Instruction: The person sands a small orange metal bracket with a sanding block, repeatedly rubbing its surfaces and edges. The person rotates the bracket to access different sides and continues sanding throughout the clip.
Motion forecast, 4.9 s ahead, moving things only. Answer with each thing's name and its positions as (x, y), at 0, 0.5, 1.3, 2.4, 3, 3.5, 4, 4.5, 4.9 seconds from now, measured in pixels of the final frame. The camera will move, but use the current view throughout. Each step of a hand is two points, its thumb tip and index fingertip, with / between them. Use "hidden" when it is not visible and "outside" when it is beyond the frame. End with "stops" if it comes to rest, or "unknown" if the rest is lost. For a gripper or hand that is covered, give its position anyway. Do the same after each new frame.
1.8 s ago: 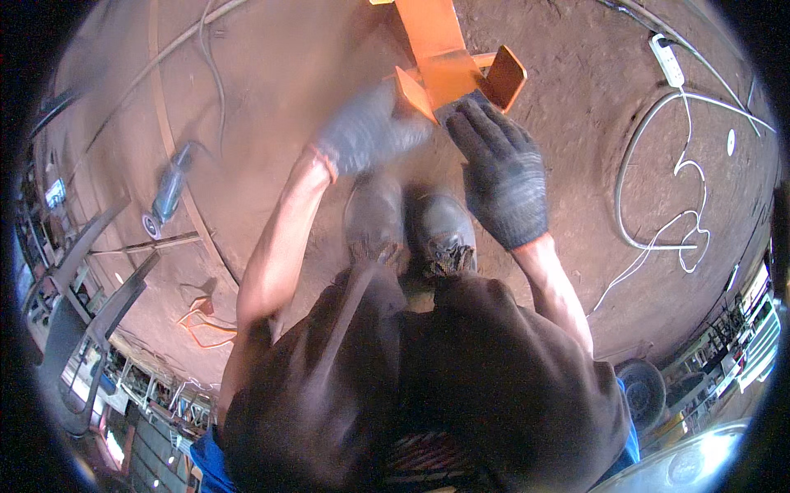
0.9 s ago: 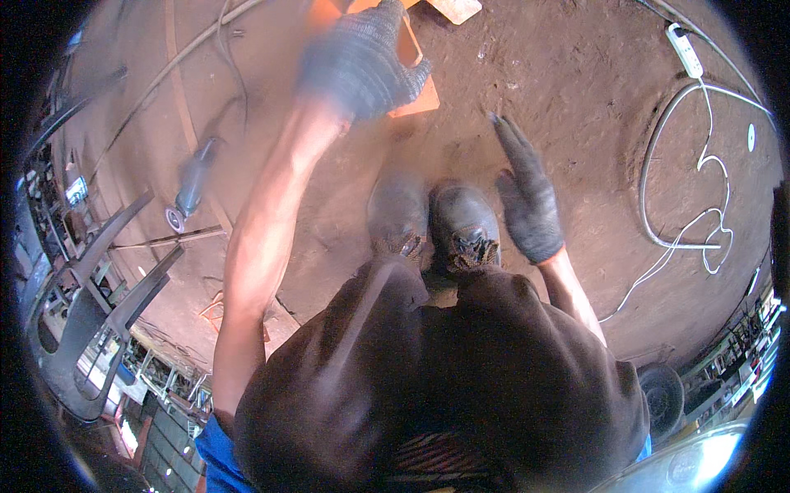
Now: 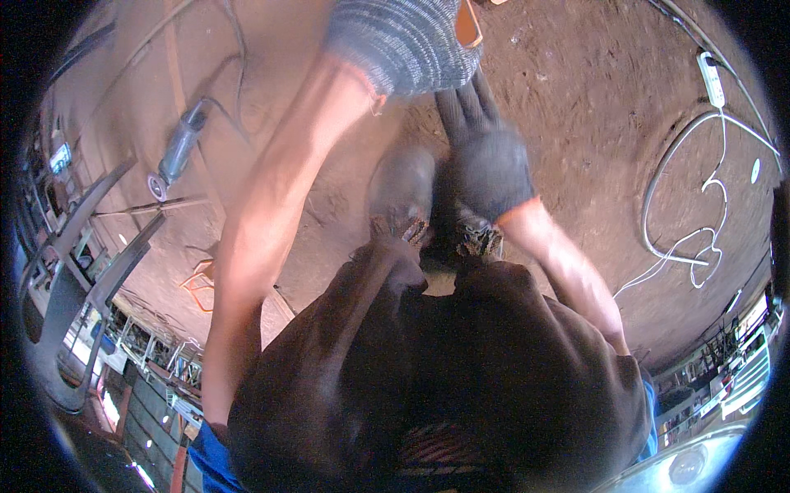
orange metal bracket: (465, 25) (446, 21) (465, 22) outside (437, 41) (418, 46) (446, 25) (438, 36) (440, 40)
dark gray sanding block: hidden hidden hidden (467, 171) (614, 103) stops
left hand: (451, 31)/outside (445, 31)/outside (456, 32)/outside (409, 1)/outside (378, 20)/(382, 14) (387, 15)/(385, 15) (379, 13)/(381, 15) (381, 12)/(383, 12) (392, 18)/(385, 28)
right hand: (457, 134)/(442, 77) (456, 129)/(449, 67) (461, 112)/(462, 48) (489, 185)/(469, 144) (590, 121)/(625, 93) (427, 63)/(414, 28) (420, 64)/(401, 31) (496, 77)/(459, 43) (502, 35)/(487, 16)

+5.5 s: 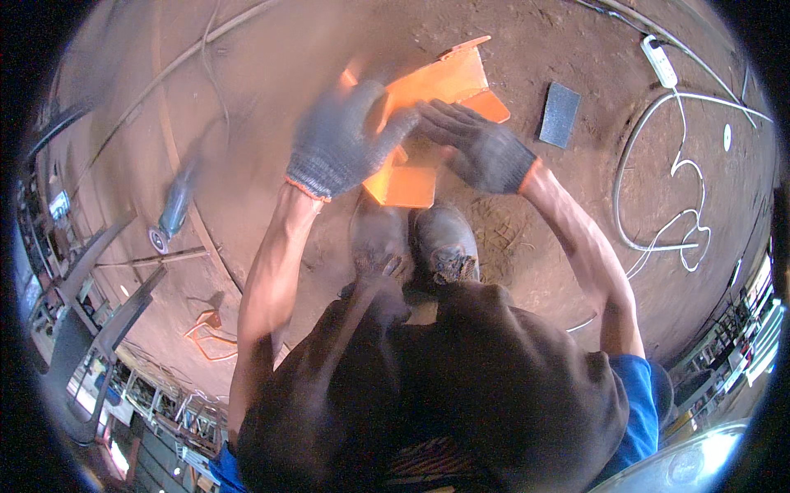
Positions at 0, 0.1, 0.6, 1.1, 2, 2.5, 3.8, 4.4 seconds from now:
orange metal bracket: (413, 96) (419, 86) (414, 86) (412, 98) (415, 103) (409, 99) (394, 110) (414, 98)
left hand: (404, 114)/(382, 100) (404, 112)/(382, 96) (391, 105)/(372, 92) (383, 103)/(368, 89) (361, 116)/(377, 95) (352, 105)/(368, 83) (355, 109)/(368, 88) (342, 89)/(354, 79)
right hand: (444, 152)/(424, 118) (422, 142)/(399, 109) (432, 124)/(428, 85) (469, 111)/(477, 84) (366, 211)/(370, 155) (367, 197)/(373, 151) (394, 130)/(395, 95) (343, 182)/(330, 148)

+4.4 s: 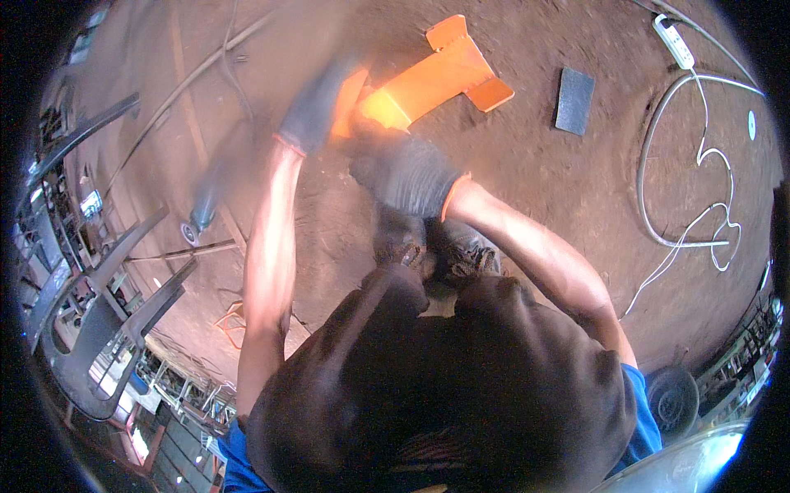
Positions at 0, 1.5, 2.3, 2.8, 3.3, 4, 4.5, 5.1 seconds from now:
orange metal bracket: (416, 92) (384, 109) (406, 103) (400, 99) (391, 106) (390, 104) (397, 96) (395, 92)
left hand: (344, 91)/(355, 80) (329, 84)/(319, 93) (326, 132)/(318, 96) (323, 103)/(352, 102) (345, 119)/(341, 101) (344, 115)/(335, 107) (360, 119)/(355, 99) (407, 154)/(384, 108)
right hand: (348, 178)/(335, 146) (367, 69)/(356, 101) (283, 136)/(304, 99) (328, 203)/(378, 171) (357, 75)/(380, 51) (384, 87)/(407, 57) (426, 140)/(428, 121) (462, 120)/(460, 93)

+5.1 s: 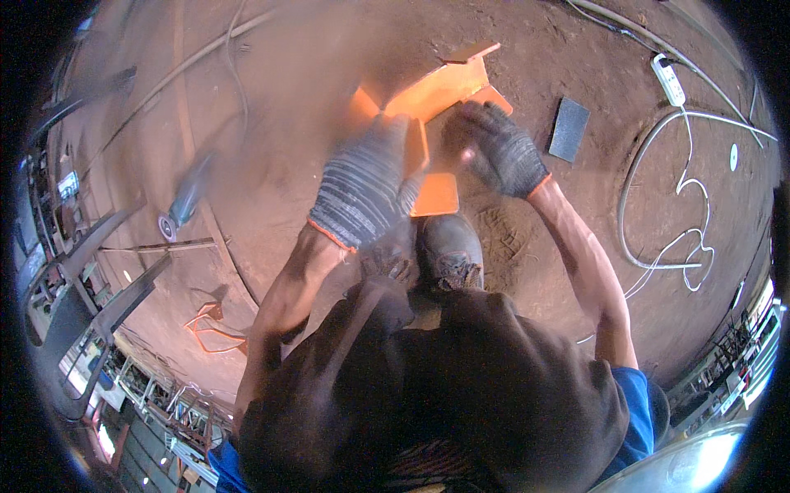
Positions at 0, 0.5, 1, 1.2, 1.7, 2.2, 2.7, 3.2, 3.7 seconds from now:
orange metal bracket: (417, 105) (436, 129) (441, 140) (440, 137) (408, 97) (397, 113) (411, 112) (417, 102) (366, 85)
left hand: (420, 166)/(404, 118) (457, 238)/(452, 185) (446, 178)/(429, 148) (449, 163)/(436, 157) (376, 133)/(350, 81) (391, 140)/(378, 81) (390, 150)/(355, 102) (393, 126)/(360, 97) (345, 127)/(326, 116)
right hand: (471, 140)/(471, 113) (487, 179)/(455, 193) (483, 186)/(457, 194) (502, 189)/(472, 215) (494, 208)/(478, 192) (435, 96)/(450, 52) (441, 147)/(468, 98) (448, 149)/(480, 110) (422, 203)/(412, 156)

